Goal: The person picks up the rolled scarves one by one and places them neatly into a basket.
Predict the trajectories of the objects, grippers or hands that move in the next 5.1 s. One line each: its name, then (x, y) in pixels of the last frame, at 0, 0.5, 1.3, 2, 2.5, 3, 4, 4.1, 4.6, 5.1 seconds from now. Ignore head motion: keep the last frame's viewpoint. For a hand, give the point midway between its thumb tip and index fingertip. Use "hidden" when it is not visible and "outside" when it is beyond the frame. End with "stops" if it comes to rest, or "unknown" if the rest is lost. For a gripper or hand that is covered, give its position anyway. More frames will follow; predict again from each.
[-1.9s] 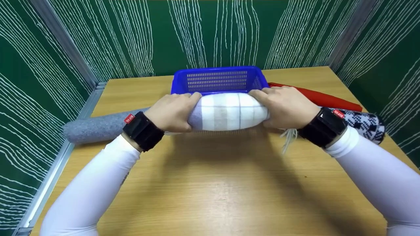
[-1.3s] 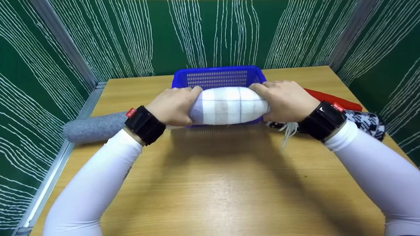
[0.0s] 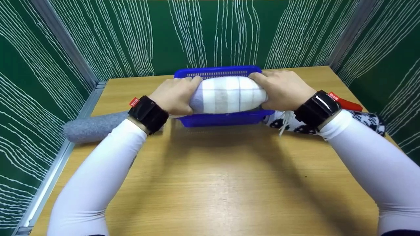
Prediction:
white and lavender plaid rolled scarf: (228, 95) (227, 91) (226, 86) (226, 82) (225, 80) (224, 79) (225, 81) stops
left hand: (205, 99) (206, 96) (204, 91) (205, 86) stops
right hand: (266, 92) (263, 89) (261, 84) (260, 79) (259, 78) (257, 76) (255, 78) stops

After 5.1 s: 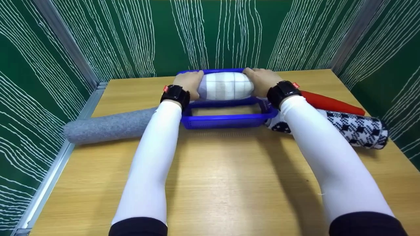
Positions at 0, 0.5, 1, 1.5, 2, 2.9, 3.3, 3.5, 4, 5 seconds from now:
white and lavender plaid rolled scarf: (226, 87) (226, 87) (225, 89) (224, 90) (224, 92) stops
left hand: (207, 86) (208, 88) (208, 89) (204, 90) (202, 91) (209, 94) (208, 95) (206, 94) (204, 85) (201, 88)
right hand: (256, 84) (255, 85) (253, 88) (258, 85) (259, 84) (254, 93) (254, 95) (253, 92) (254, 84) (247, 83)

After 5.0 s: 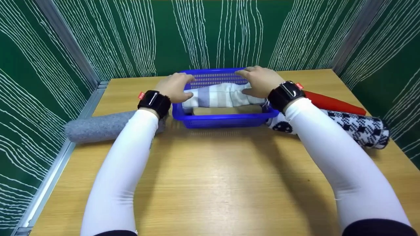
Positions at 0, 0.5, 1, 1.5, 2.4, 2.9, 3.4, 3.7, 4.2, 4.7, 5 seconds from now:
left hand: (202, 87) (197, 91) (191, 95) (185, 98) (165, 101) (155, 104) (146, 108) (142, 110) (133, 115) (124, 119) (118, 122)
right hand: (248, 83) (242, 86) (236, 92) (229, 97) (212, 106) (202, 110) (197, 113) (196, 115) (192, 120) (190, 123) (190, 124)

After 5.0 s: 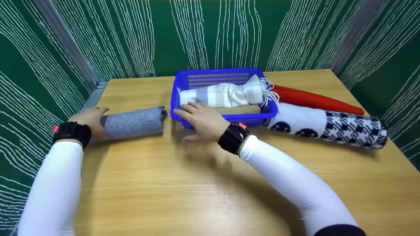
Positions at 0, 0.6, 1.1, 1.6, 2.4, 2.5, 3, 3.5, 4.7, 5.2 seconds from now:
gray rolled scarf: (115, 126) (115, 125) (116, 125) (120, 128) (125, 132) (125, 131) (126, 132) (125, 134) stops
left hand: (116, 122) (112, 126) (111, 127) (114, 128) (118, 131) (119, 131) (120, 132) (121, 136) (114, 137) (112, 137)
right hand: (188, 124) (185, 126) (185, 127) (183, 128) (166, 133) (164, 133) (157, 135) (154, 137) (163, 138) (164, 137)

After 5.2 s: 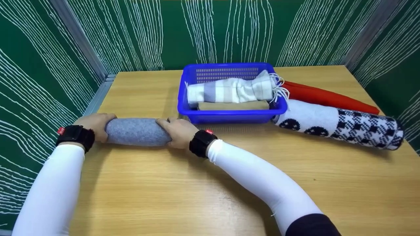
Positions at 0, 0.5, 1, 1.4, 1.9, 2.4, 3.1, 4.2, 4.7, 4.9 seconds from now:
gray rolled scarf: (135, 132) (133, 129) (130, 124) (129, 120) (130, 113) (130, 107) (139, 99) (157, 89) (165, 87) (169, 85)
left hand: (120, 129) (119, 124) (117, 118) (118, 113) (119, 107) (120, 101) (128, 95) (141, 86) (149, 86) (153, 86)
right hand: (171, 131) (169, 130) (165, 127) (165, 123) (165, 118) (168, 111) (178, 100) (196, 89) (202, 90) (205, 90)

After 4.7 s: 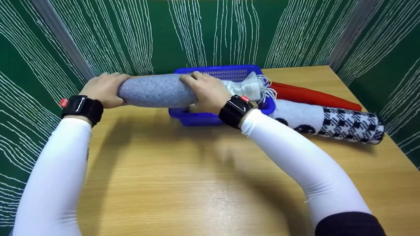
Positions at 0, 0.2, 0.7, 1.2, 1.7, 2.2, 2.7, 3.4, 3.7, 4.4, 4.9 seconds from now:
gray rolled scarf: (156, 90) (159, 89) (168, 87) (176, 84) (186, 80) (192, 76) (197, 73) (205, 70) (210, 69) (214, 69) (215, 69)
left hand: (139, 90) (143, 90) (148, 88) (155, 85) (164, 82) (170, 78) (174, 75) (182, 73) (186, 72) (190, 71) (191, 70)
right hand: (192, 93) (195, 92) (208, 86) (217, 81) (227, 77) (235, 74) (241, 70) (251, 65) (255, 64) (259, 65) (259, 64)

